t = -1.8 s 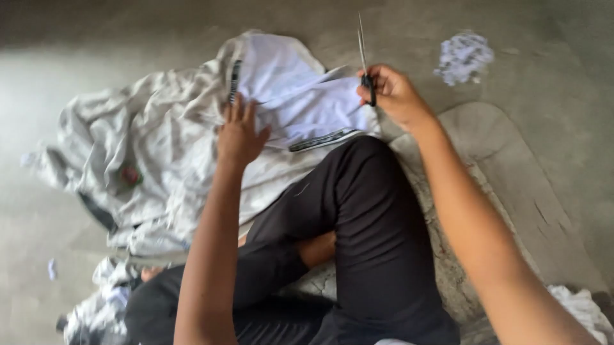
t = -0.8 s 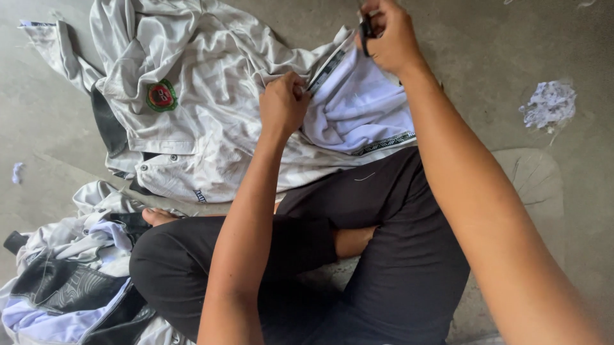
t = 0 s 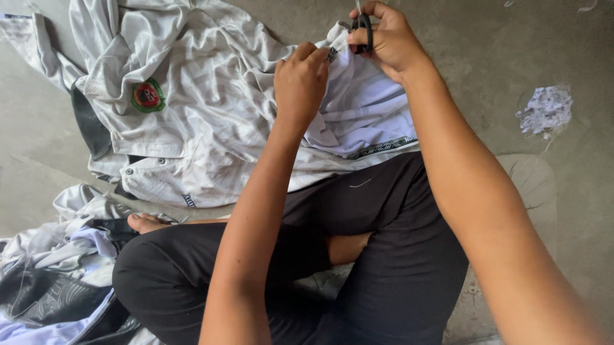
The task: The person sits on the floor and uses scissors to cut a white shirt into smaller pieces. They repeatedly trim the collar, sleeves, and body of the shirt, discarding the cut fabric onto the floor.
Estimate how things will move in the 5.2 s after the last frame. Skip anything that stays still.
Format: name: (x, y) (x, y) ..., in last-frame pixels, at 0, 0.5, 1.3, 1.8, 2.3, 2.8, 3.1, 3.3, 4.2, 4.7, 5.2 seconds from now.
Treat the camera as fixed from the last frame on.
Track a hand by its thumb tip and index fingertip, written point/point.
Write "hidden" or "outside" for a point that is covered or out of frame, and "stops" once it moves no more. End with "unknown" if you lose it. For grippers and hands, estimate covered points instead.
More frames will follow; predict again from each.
black-handled scissors: (362, 21) (367, 17) (387, 78) (366, 71) (364, 71) (360, 67) (372, 49) (404, 21) outside (391, 21) (391, 48)
white long-sleeved shirt with black collar and crest: (223, 107) (225, 110) (226, 115) (225, 113) (225, 114) (225, 114) (224, 113) (229, 114) (229, 114) (240, 108) (237, 115)
left hand: (319, 62)/(326, 52) (324, 65)/(330, 66) (320, 55)/(317, 61) (316, 60)/(318, 63) (316, 61)/(316, 66) (315, 61)/(316, 65) (313, 57)/(314, 60) (348, 67)/(349, 65) (496, 89)/(510, 77) (344, 97)/(337, 91) (349, 88)/(352, 93)
right hand: (348, 38)/(354, 18) (352, 34)/(358, 14) (392, 70)/(382, 92) (366, 65)/(367, 82) (363, 67)/(361, 83) (361, 65)/(359, 77) (384, 38)/(365, 66) (420, 7)/(394, 21) outside (378, 54)/(390, 26) (381, 71)/(386, 43)

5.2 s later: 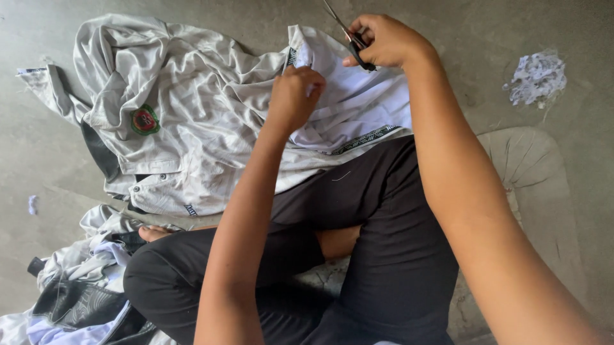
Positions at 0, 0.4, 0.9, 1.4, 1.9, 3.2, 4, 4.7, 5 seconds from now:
black-handled scissors: (352, 42) (369, 13) (367, 17) (366, 20) (382, 21) hidden (303, 111) (404, 34) (345, 37)
white long-sleeved shirt with black collar and crest: (221, 125) (219, 121) (222, 122) (208, 107) (215, 105) (216, 99) (223, 117) (250, 108) (253, 115)
left hand: (318, 86)/(321, 90) (317, 39)/(311, 44) (322, 117)/(318, 83) (264, 46)/(247, 19) (352, 98)/(354, 90) (372, 123)/(383, 95) (211, 192)/(189, 173) (218, 185)/(208, 172) (128, 179)/(127, 168)
right hand: (345, 65)/(347, 39) (354, 27)/(367, 14) unknown

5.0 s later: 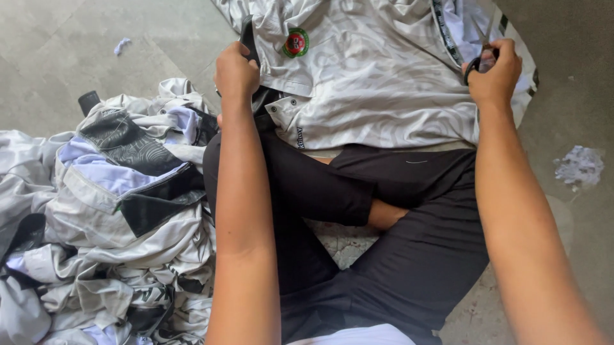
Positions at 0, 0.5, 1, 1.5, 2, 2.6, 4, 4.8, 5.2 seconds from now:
black-handled scissors: (484, 50) (457, 62) (474, 50) (419, 71) (431, 63) (425, 48) (414, 46) (297, 52) (305, 50)
white long-sleeved shirt with black collar and crest: (374, 72) (384, 69) (415, 75) (422, 73) (426, 74) (432, 74) (456, 71) (428, 68) (416, 59)
left hand: (247, 65)/(250, 56) (258, 71)/(252, 66) (269, 93)/(257, 79) (238, 16)/(234, 22) (266, 35)/(253, 31) outside (265, 56)/(273, 41) (274, 52)/(280, 47) (261, 36)/(268, 37)
right hand: (463, 63)/(486, 50) (456, 73)/(459, 56) (467, 63)/(479, 39) (415, 83)/(419, 69) (425, 75)/(432, 59) (423, 64)/(426, 49) (399, 51)/(414, 30) (285, 63)/(294, 49) (293, 61)/(303, 45)

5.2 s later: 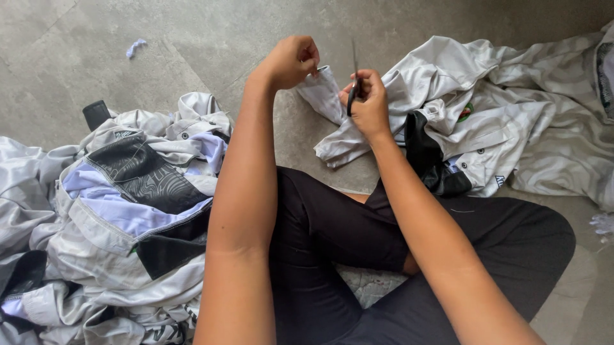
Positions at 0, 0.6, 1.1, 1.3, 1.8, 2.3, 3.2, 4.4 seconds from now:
black-handled scissors: (356, 83) (342, 85) (361, 77) (380, 69) (377, 74) (384, 65) (356, 69) (358, 82)
left hand: (309, 64)/(316, 66) (314, 103)/(319, 109) (293, 104)/(280, 110) (292, 100)/(274, 99) (338, 72)/(341, 83) (343, 58)/(344, 72) (305, 60)/(304, 61) (299, 65)/(302, 67)
right hand: (339, 93)/(354, 77) (319, 89)/(337, 86) (342, 83)/(356, 71) (356, 77)/(373, 67) (352, 77)/(372, 69) (365, 62)/(382, 58) (335, 74)/(352, 65) (339, 81)/(355, 76)

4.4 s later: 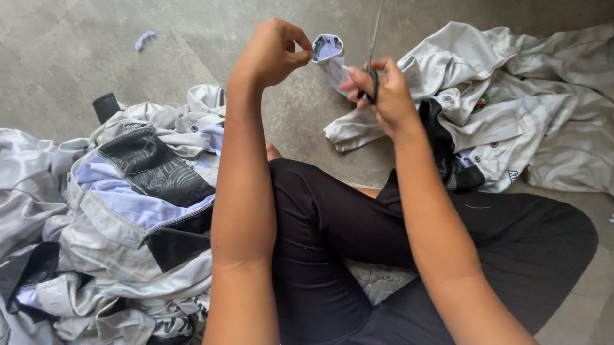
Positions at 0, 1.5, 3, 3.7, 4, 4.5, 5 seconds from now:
black-handled scissors: (370, 72) (317, 70) (387, 48) (444, 80) (531, 87) (604, 96) (506, 108)
white long-sleeved shirt with black collar and crest: (508, 110) (498, 111) (524, 118) (560, 145) (539, 122) (502, 107) (484, 101)
left hand: (310, 55)/(312, 57) (303, 50)/(306, 52) (370, 57)/(369, 60) (413, 78)/(412, 68) (395, 129)/(406, 92) (345, 81)/(348, 78) (475, 138)/(511, 101)
right hand: (350, 71)/(367, 66) (311, 68)/(310, 80) (360, 66)/(384, 43) (415, 92)/(450, 58) (497, 92)/(541, 69) (572, 96)/(605, 89) (481, 116)/(510, 87)

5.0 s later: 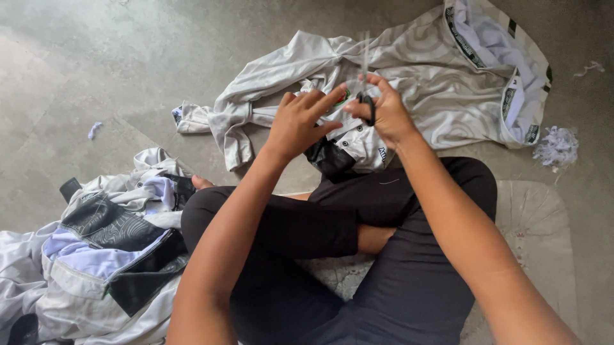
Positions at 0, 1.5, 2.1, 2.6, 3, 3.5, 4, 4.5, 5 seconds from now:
black-handled scissors: (365, 94) (354, 87) (349, 89) (345, 87) (344, 90) (345, 89) (342, 89) (323, 88) (327, 78)
white long-sleeved shirt with black collar and crest: (413, 96) (413, 96) (413, 96) (413, 96) (403, 97) (402, 96) (404, 96) (399, 95) (407, 102)
left hand: (340, 123)/(341, 88) (176, 87)/(159, 81) (220, 97)/(219, 103) (187, 83)/(189, 81) (220, 92)/(198, 95) (184, 76)/(178, 83) (221, 94)/(210, 81) (236, 76)/(239, 71) (279, 95)/(290, 86)
right hand: (347, 106)/(363, 78) (338, 101)/(349, 77) (333, 103)/(343, 80) (330, 102)/(340, 80) (330, 104)/(339, 83) (331, 103)/(339, 85) (331, 106)/(339, 87) (309, 108)/(314, 85) (311, 93)/(316, 77)

